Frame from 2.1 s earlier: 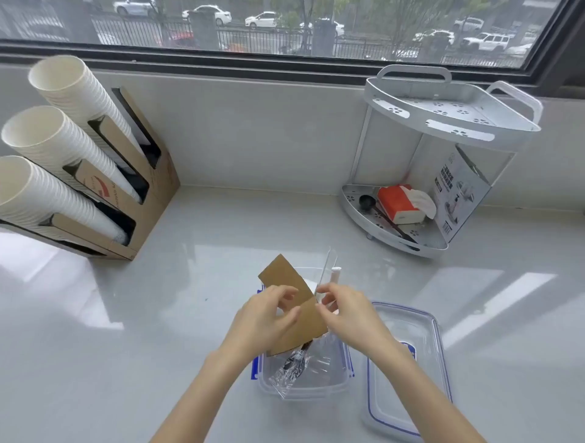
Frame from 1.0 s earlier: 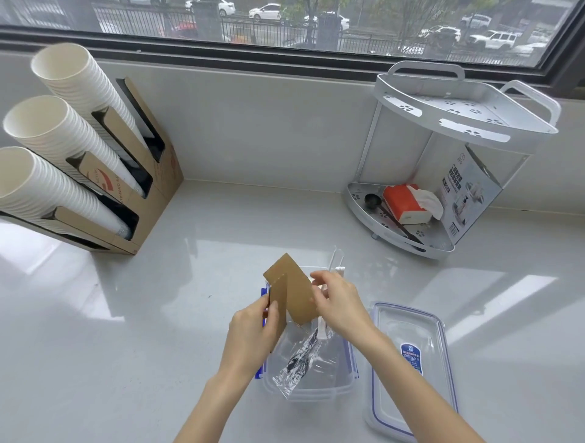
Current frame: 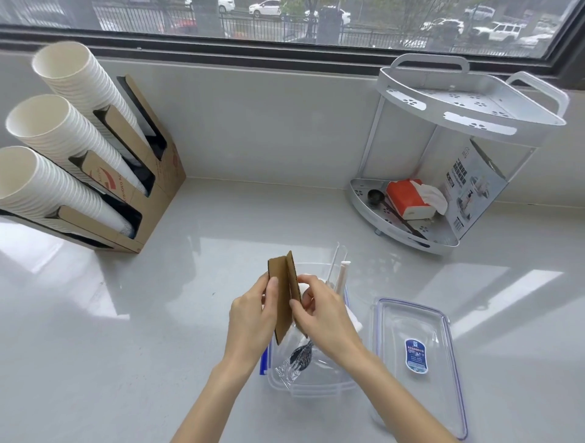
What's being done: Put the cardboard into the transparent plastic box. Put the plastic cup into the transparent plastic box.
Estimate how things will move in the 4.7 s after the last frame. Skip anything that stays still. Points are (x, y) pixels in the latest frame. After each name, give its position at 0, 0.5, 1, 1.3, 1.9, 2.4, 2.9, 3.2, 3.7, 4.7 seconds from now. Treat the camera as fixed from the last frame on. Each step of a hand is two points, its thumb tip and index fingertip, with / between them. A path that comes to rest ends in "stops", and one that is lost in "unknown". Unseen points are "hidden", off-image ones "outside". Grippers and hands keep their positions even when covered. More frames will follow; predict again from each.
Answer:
brown cardboard sleeve: (280, 300) (285, 311) (291, 315) (281, 336) (279, 344) (280, 347) (279, 348) (280, 352) (279, 376) (279, 376)
brown cardboard sleeve: (293, 279) (286, 300) (292, 307) (283, 332) (281, 343) (283, 346) (282, 347) (284, 351) (283, 376) (283, 376)
black fork in clear wrapper: (303, 353) (303, 353) (303, 353) hidden hidden hidden hidden (307, 360) (311, 349) (308, 326)
left hand: (274, 277)/(285, 294) (283, 280)/(284, 274) (295, 283)/(282, 278) (289, 297)/(279, 272) (280, 307)/(281, 294) (280, 312)/(279, 290) (280, 317)/(278, 290) (285, 316)/(278, 289) (303, 329)/(304, 306) (290, 319)/(294, 318)
right hand: (290, 296)/(288, 274) (280, 309)/(278, 281) (283, 309)/(281, 301) (276, 324)/(277, 319) (276, 353)/(277, 343) (280, 355)/(280, 343) (282, 352)/(275, 343) (301, 330)/(293, 314) (329, 328)/(318, 320) (332, 356)/(315, 317)

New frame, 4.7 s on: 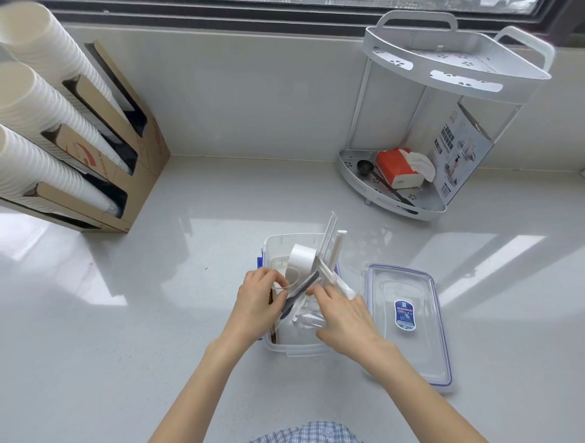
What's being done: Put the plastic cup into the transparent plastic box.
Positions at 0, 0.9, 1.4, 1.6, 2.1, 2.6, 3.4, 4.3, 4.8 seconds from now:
small clear plastic cup: hidden (288, 274) (296, 285) (289, 278) (282, 278) (273, 273) (258, 268) (277, 279) (268, 283)
small clear plastic cup: (311, 318) (317, 262) (302, 279) (290, 275) (283, 275) (274, 270) (259, 265) (279, 274) (268, 278)
small clear plastic cup: hidden (318, 303) (318, 303) (318, 303) (314, 294) (307, 305) (297, 272) (281, 269) (267, 273)
white paper-wrapped straws: (334, 256) (334, 256) (334, 256) (334, 256) (334, 256) (334, 256) (334, 256) (334, 256) (322, 272)
black fork in clear wrapper: (301, 291) (295, 313) (295, 313) (295, 313) (295, 313) (295, 313) (295, 313) (295, 313) (294, 321)
left hand: (283, 286)/(287, 285) (294, 291)/(284, 253) (308, 301)/(303, 266) (298, 291)/(286, 260) (291, 288)/(278, 260) (281, 282)/(267, 255) (268, 276)/(251, 250) (293, 279)/(284, 250) (273, 271)/(261, 247)
right hand: (325, 319)/(307, 284) (314, 266)/(309, 240) (282, 287)/(286, 244) (308, 269)/(307, 252) (319, 299)/(313, 292) (311, 289)/(305, 281) (317, 263)/(298, 261) (294, 270)/(272, 258) (298, 306)/(284, 298)

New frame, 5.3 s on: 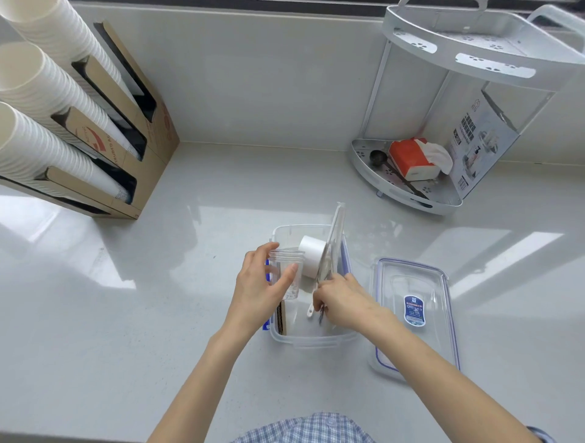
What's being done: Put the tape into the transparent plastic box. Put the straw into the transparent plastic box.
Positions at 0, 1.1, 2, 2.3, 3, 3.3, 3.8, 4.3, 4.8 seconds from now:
small clear plastic cup: (287, 276) (304, 314) (297, 319) stops
small clear plastic cup: (287, 271) (304, 310) (297, 312) stops
small clear plastic cup: (287, 266) (304, 306) (297, 308) stops
white tape roll: (312, 256) (312, 256) (314, 242) (311, 233) (299, 229) (296, 229) (307, 232) (306, 245) (306, 245)
white paper-wrapped straws: (332, 263) (336, 239) (336, 239) (336, 239) (336, 239) (336, 239) (336, 239) (336, 243) (336, 232)
left hand: (296, 264)/(282, 242) (306, 289)/(306, 280) (305, 268)/(308, 232) (301, 261)/(301, 234) (291, 256)/(287, 236) (285, 258)/(287, 243) (312, 239)/(307, 226) (329, 232)/(333, 227) (334, 213)/(338, 210)
right hand: (328, 299)/(313, 299) (320, 290)/(305, 282) (314, 270)/(324, 247) (310, 267)/(315, 252) (296, 264)/(289, 260) (294, 261)/(285, 255) (344, 228)/(343, 219) (330, 220)/(327, 221) (330, 202)/(328, 202)

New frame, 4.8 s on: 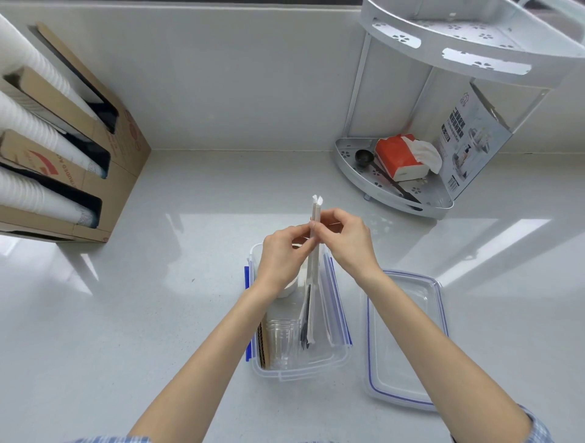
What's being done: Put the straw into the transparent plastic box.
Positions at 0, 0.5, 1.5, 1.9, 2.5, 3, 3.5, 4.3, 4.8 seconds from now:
white paper-wrapped straws: (314, 269) (316, 267) (317, 318) (316, 311) (320, 308) stops
black fork in clear wrapper: (304, 324) (304, 324) (304, 324) (304, 324) (311, 329) (314, 331) (318, 320) stops
left hand: (316, 231)/(321, 227) (313, 227)/(317, 219) (309, 294)/(315, 286) (298, 293)/(305, 283) (310, 304)/(300, 300) (308, 297)/(306, 293) (319, 302)/(312, 294) (274, 290)/(275, 270) (259, 305)/(251, 275)
right hand: (312, 220)/(310, 219) (309, 217)/(308, 217) (325, 286)/(322, 273) (326, 276)/(327, 253) (328, 284)/(332, 268) (329, 284)/(332, 269) (328, 283)/(333, 268) (326, 287)/(333, 275) (329, 294)/(335, 284)

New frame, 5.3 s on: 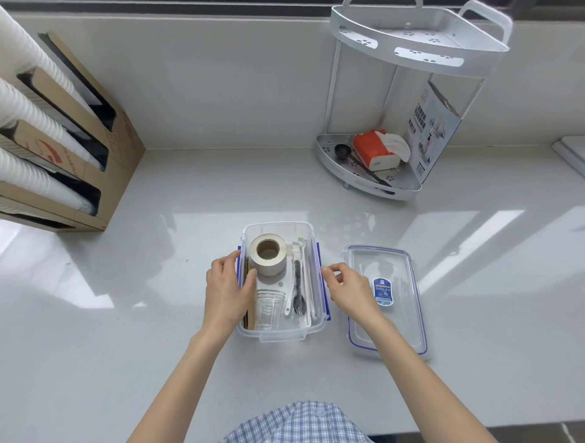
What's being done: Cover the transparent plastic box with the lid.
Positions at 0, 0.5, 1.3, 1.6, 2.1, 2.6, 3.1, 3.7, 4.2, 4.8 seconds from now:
clear lid with blue trim: (385, 298) (385, 298) (385, 297) (396, 267) (334, 251) (283, 273) stops
left hand: (252, 269)/(238, 248) (340, 256)/(335, 238) (370, 297)/(345, 271) (376, 272)/(357, 242) (297, 256)/(285, 229) (246, 280)/(242, 260) (247, 278)/(241, 256) stops
right hand: (322, 264)/(325, 268) (385, 276)/(392, 264) (415, 293)/(420, 291) (427, 268)/(428, 262) (367, 250)/(366, 259) (318, 266)/(319, 265) (314, 266)/(319, 253) (311, 267)/(319, 282) (314, 266)/(318, 272) (315, 265)/(318, 276)

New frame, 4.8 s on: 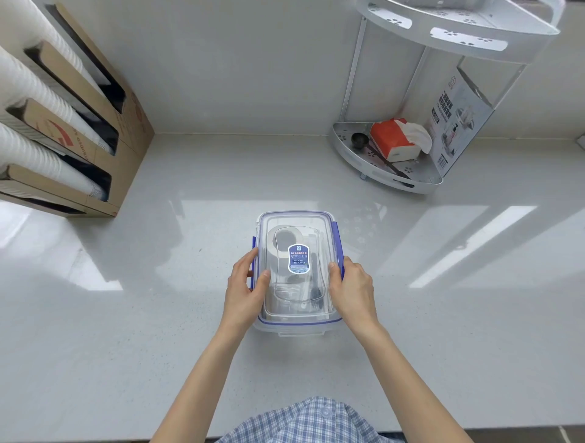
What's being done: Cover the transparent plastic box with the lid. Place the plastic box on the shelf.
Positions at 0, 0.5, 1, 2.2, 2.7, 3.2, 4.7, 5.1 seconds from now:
clear lid with blue trim: (299, 265) (298, 265) (298, 265) (304, 255) (327, 186) (377, 61) outside outside
transparent plastic box with blue latches: (299, 279) (297, 278) (297, 279) (305, 270) (327, 205) (379, 92) outside outside
left hand: (266, 268)/(256, 244) (267, 270)/(260, 270) (262, 269)/(262, 260) (269, 258)/(273, 276) (287, 184)/(288, 209) (318, 62)/(310, 111) outside outside
right hand: (335, 259)/(336, 271) (334, 261)/(336, 274) (334, 262)/(337, 275) (339, 255)/(338, 274) (366, 186)/(385, 220) (433, 53)/(452, 105) outside outside

